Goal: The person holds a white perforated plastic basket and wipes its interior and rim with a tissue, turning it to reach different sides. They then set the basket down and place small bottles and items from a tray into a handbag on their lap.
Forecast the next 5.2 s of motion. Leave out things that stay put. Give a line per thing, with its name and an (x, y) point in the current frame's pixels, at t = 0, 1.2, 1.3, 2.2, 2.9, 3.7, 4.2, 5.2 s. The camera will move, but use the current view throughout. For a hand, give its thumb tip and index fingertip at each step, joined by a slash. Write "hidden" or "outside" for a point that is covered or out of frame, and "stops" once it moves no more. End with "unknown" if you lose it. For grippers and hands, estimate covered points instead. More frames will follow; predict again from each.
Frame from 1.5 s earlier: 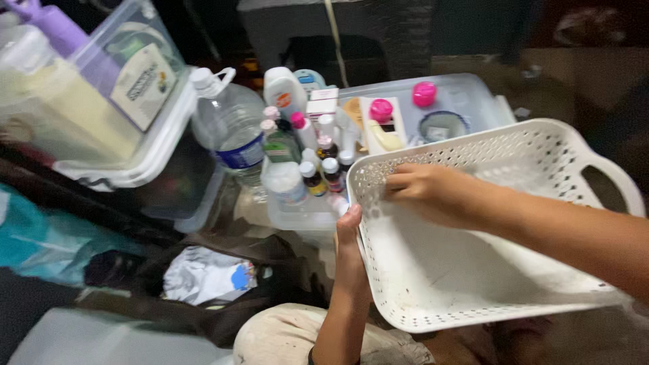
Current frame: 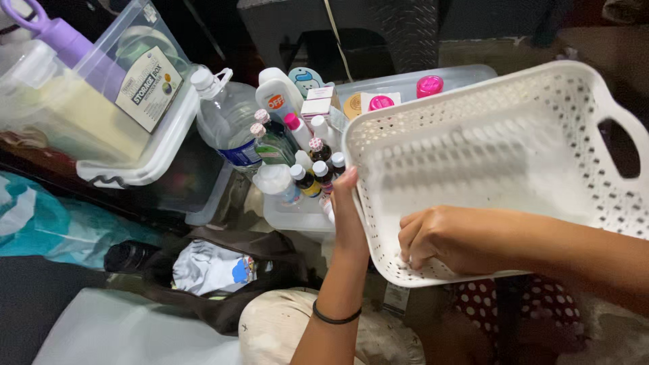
white perforated plastic basket: (492, 177) (488, 211) (489, 209) (490, 207) (484, 203) (457, 208) (478, 220) (484, 194)
crumpled white tissue: (414, 266) (435, 182) (438, 174) (460, 178) (445, 178) (425, 270) (423, 273) (417, 279)
left hand: (348, 172)/(371, 166) (360, 188)/(381, 163) (360, 187)/(382, 168) (351, 187)/(373, 181) (350, 189)/(374, 175) (327, 179)/(360, 173) (333, 184)/(367, 177) (339, 173)/(367, 168)
right hand: (422, 280)/(427, 277) (456, 159)/(445, 162) (455, 169)/(448, 166) (476, 163)/(464, 160) (460, 190)/(454, 189) (413, 249)/(414, 251) (397, 213)/(401, 217) (405, 277)/(417, 281)

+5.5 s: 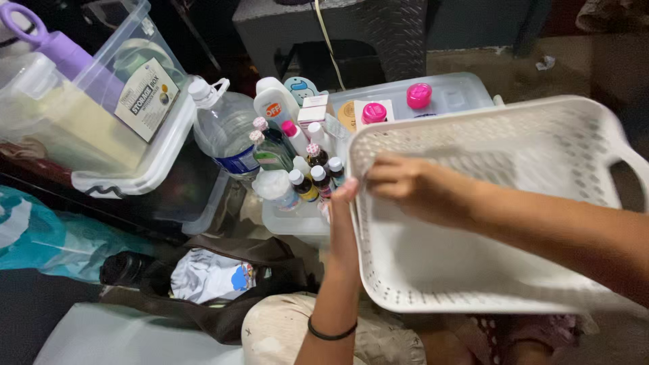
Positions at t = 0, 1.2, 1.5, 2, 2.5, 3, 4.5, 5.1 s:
white perforated plastic basket: (495, 208) (415, 187) (403, 187) (401, 192) (425, 180) (425, 175) (525, 207) (539, 216)
left hand: (347, 188)/(364, 186) (300, 200)/(322, 161) (279, 201)/(308, 171) (294, 202)/(300, 156) (320, 192)/(320, 153) (305, 183)/(322, 161) (532, 90)/(535, 98) (495, 119)/(483, 102)
right hand: (391, 192)/(371, 194) (454, 125)/(441, 115) (458, 152)/(456, 154) (452, 131)/(447, 142) (404, 152)/(399, 157) (403, 186)/(385, 188) (487, 154)/(473, 144) (486, 160)/(490, 156)

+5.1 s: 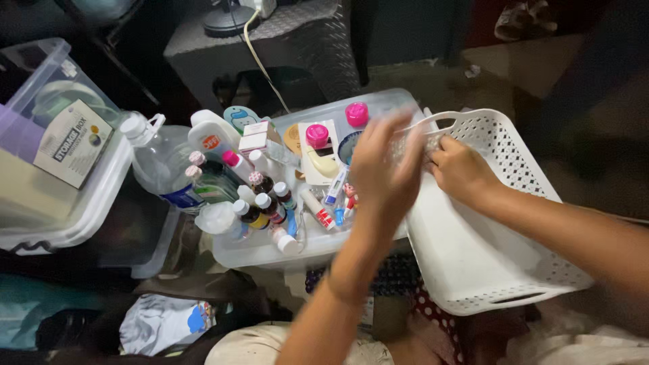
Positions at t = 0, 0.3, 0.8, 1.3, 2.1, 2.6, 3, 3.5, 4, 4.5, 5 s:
white perforated plastic basket: (485, 213) (481, 204) (468, 195) (466, 182) (477, 181) (479, 188) (478, 183) (471, 187) stops
crumpled white tissue: hidden hidden (442, 146) hidden hidden (460, 182) (454, 164) (440, 149) (415, 157) (410, 143) (439, 120)
left hand: (420, 134)/(409, 118) (473, 301)/(427, 257) (423, 268)/(387, 231) (420, 258)/(388, 223) (423, 257)/(394, 237) (423, 254)/(389, 230) (407, 243)/(387, 224) (408, 204)/(393, 196) (389, 162)/(392, 161) (372, 156)/(379, 156) (394, 171)/(418, 172)
right hand: (429, 166)/(432, 162) (432, 157)/(434, 154) (440, 149)/(441, 141) (412, 219)/(404, 224) (425, 255)/(414, 257) (466, 178)/(449, 173) (463, 158)/(448, 153) (456, 149)/(447, 145) (449, 158)/(436, 154) (448, 157)/(442, 139) (453, 134)/(450, 126)

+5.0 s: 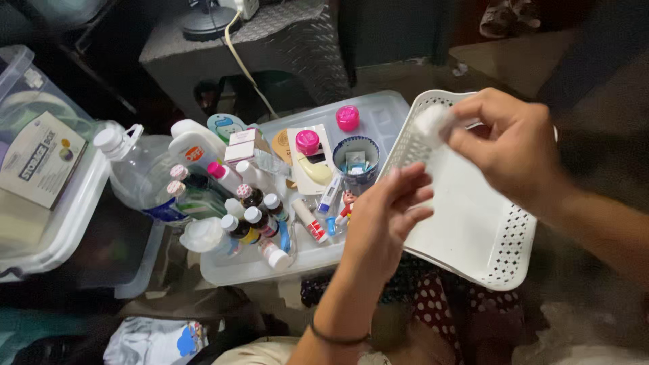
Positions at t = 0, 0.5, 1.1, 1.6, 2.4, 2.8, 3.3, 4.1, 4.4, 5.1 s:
white perforated plastic basket: (464, 189) (464, 189) (464, 189) (464, 189) (464, 189) (464, 189) (464, 199) (469, 199) (467, 196) (476, 202)
crumpled white tissue: (433, 123) (391, 172) (386, 178) (399, 172) (417, 172) (417, 169) (441, 158) (471, 145) hidden hidden
left hand: (389, 175)/(413, 175) (361, 163)/(367, 163) (376, 172)/(373, 152) (386, 172)/(393, 160) (392, 165)/(408, 160) (419, 180)/(414, 170) (435, 281)/(413, 261) (432, 271)/(419, 269) (424, 275)/(414, 272) (422, 273)/(416, 273)
right hand: (448, 136)/(444, 129) (419, 221)/(411, 211) (418, 220)/(410, 211) (408, 193)/(418, 176) (430, 171)/(437, 162) (432, 178)/(414, 165) (430, 177)/(419, 177) (462, 155)/(464, 157) (435, 171)/(439, 176) (437, 165)/(437, 168)

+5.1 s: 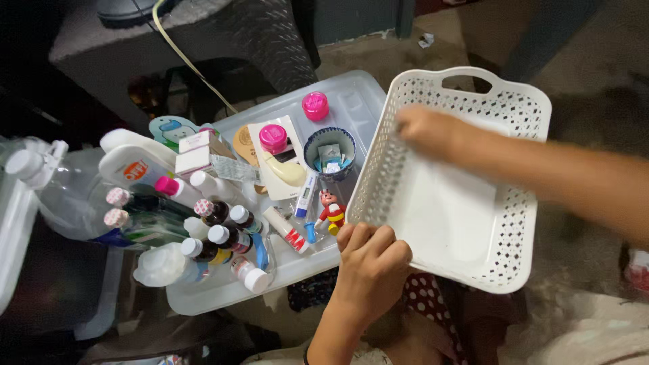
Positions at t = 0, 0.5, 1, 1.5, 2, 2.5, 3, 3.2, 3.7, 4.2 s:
white perforated plastic basket: (452, 178) (440, 171) (448, 178) (454, 182) (449, 173) (453, 181) (444, 178) (449, 182) (443, 179) (443, 181)
left hand: (405, 259)/(398, 261) (390, 255)/(384, 256) (388, 261)/(381, 261) (392, 265)/(381, 263) (392, 260)/(381, 260) (400, 266)/(381, 260) (386, 258)/(379, 257) (385, 264)/(373, 263) (381, 264)/(373, 262) (378, 260)/(370, 260)
right hand: (408, 141)/(408, 144) (372, 225)/(369, 225) (481, 266)/(480, 265) (411, 237)/(420, 240) (414, 181)/(413, 186) (409, 143)/(410, 142) (435, 262)/(434, 264) (468, 279)/(467, 275) (465, 251)/(462, 247) (429, 204)/(432, 209)

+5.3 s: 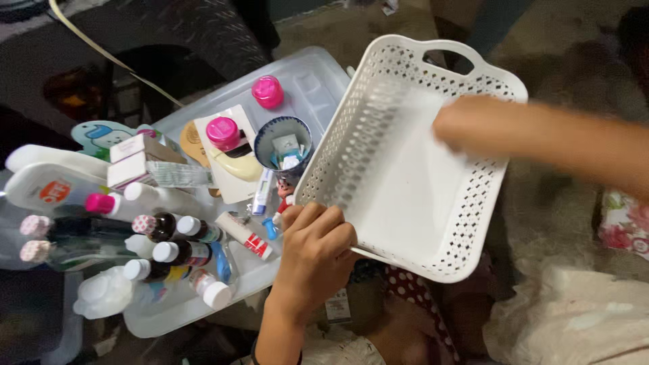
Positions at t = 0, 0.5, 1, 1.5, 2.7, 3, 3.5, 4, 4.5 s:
white perforated plastic basket: (412, 158) (413, 151) (413, 155) (418, 155) (428, 113) (408, 97) (404, 93) (416, 93) (401, 97)
crumpled white tissue: hidden hidden hidden (425, 62) (507, 41) (496, 39) (427, 118) (423, 124) (429, 141)
left hand: (359, 248)/(345, 245) (358, 242)/(342, 241) (354, 245)/(339, 243) (362, 242)/(346, 241) (372, 206)/(368, 178) (368, 177)/(324, 136) (357, 179)/(321, 129) (361, 183)/(328, 131) (357, 173)/(317, 126)
right hand: (471, 145)/(467, 152) (391, 188)/(392, 194) (362, 215)/(359, 210) (441, 108)/(430, 103) (517, 38)/(514, 25) (506, 32)/(509, 24) (427, 138)/(418, 135) (416, 143)/(407, 144) (420, 171)/(407, 160)

